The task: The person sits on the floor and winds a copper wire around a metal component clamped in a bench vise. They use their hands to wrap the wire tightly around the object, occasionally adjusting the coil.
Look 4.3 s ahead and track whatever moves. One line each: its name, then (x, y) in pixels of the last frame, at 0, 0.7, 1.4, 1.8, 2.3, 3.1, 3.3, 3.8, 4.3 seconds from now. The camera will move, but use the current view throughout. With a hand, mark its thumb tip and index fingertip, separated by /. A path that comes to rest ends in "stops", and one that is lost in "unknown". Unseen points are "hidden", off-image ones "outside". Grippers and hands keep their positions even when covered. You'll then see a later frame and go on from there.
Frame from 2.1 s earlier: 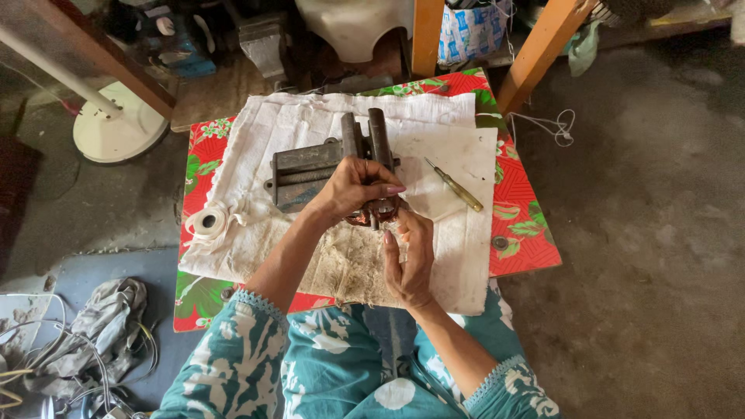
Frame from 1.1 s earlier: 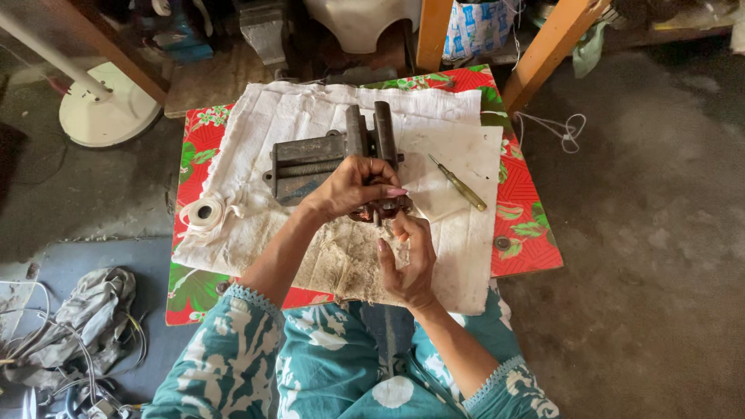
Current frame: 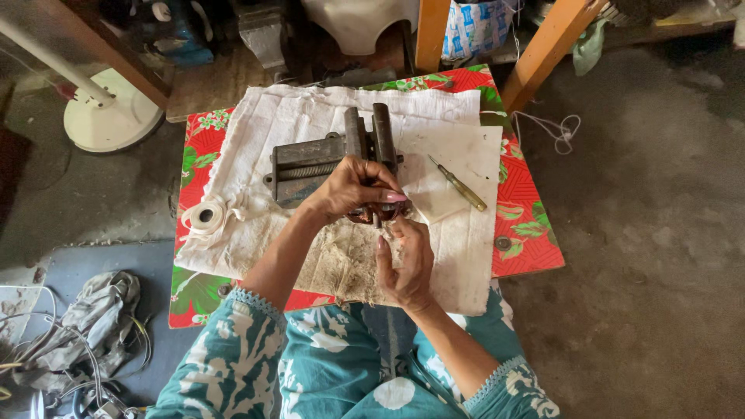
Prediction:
left hand: (397, 197)/(398, 193) (416, 198)/(405, 189) (417, 195)/(406, 189) (403, 195)/(408, 187) (412, 197)/(400, 194) (406, 183)/(399, 189) (407, 183)/(398, 189) (407, 183)/(398, 190) (407, 194)/(405, 194)
right hand: (382, 240)/(397, 219) (387, 232)/(399, 219) (395, 226)/(397, 208) (399, 227)/(399, 213) (394, 227)/(398, 213) (389, 234)/(400, 220) (389, 237)/(400, 218) stops

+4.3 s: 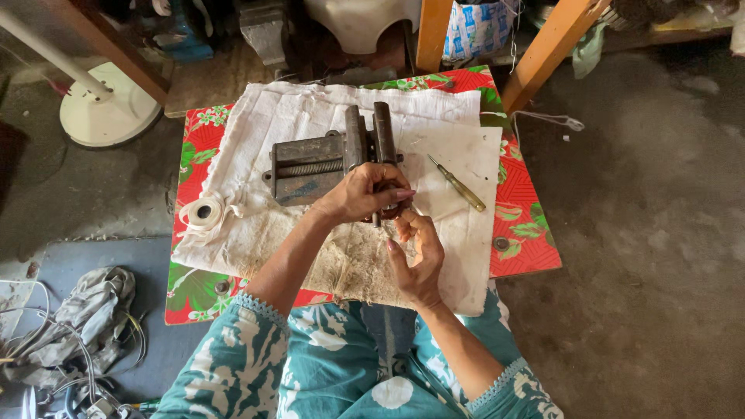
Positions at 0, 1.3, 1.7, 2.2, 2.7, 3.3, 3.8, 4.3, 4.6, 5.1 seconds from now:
right hand: (391, 241)/(402, 217) (386, 243)/(401, 209) (382, 244)/(396, 210) (381, 245)/(395, 212) (381, 236)/(395, 212) (406, 223)/(404, 211) (403, 227)/(402, 213) (391, 231)/(406, 199) (374, 247)/(412, 205) (381, 238)/(402, 199)

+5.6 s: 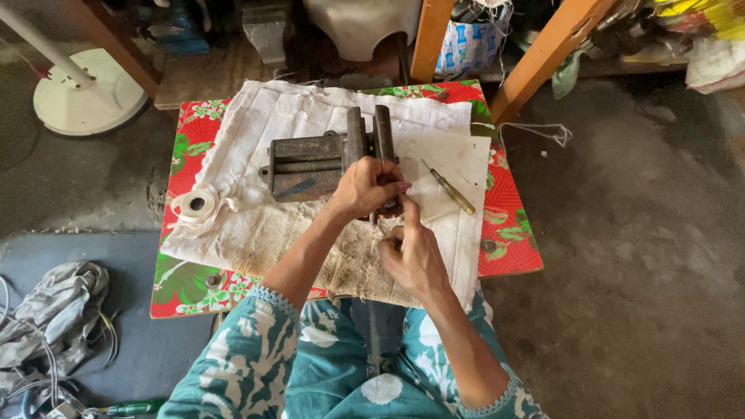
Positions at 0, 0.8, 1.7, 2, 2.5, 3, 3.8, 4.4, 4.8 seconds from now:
white cotton tape strip: (409, 198) (409, 201) (410, 198) (415, 212) (412, 208) (410, 209) (410, 205) (409, 203) (414, 210)
right hand: (391, 242)/(408, 195) (390, 234)/(406, 199) (387, 223)/(406, 202) (402, 228)/(411, 205) (410, 230)/(405, 202) (405, 226)/(407, 204) (401, 232)/(402, 205) (385, 240)/(400, 212) (404, 226)/(412, 207)

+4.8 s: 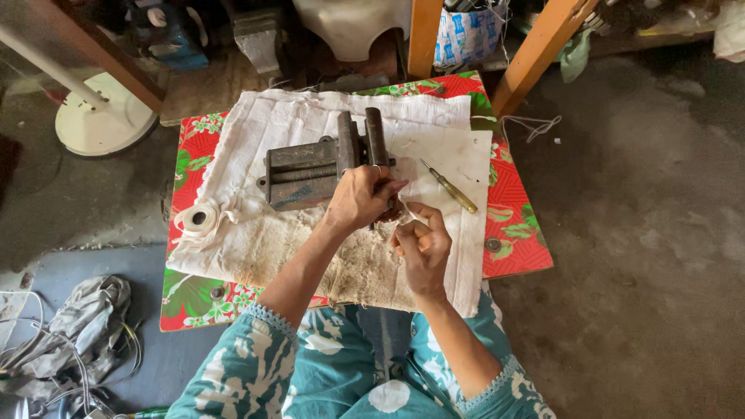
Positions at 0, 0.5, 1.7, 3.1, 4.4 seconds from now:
white cotton tape strip: (410, 211) (404, 205) (410, 210) (406, 206) (427, 216)
right hand: (400, 228)/(407, 208) (396, 227)/(403, 208) (374, 230)/(398, 205) (387, 227)/(393, 203) (428, 217)/(434, 215)

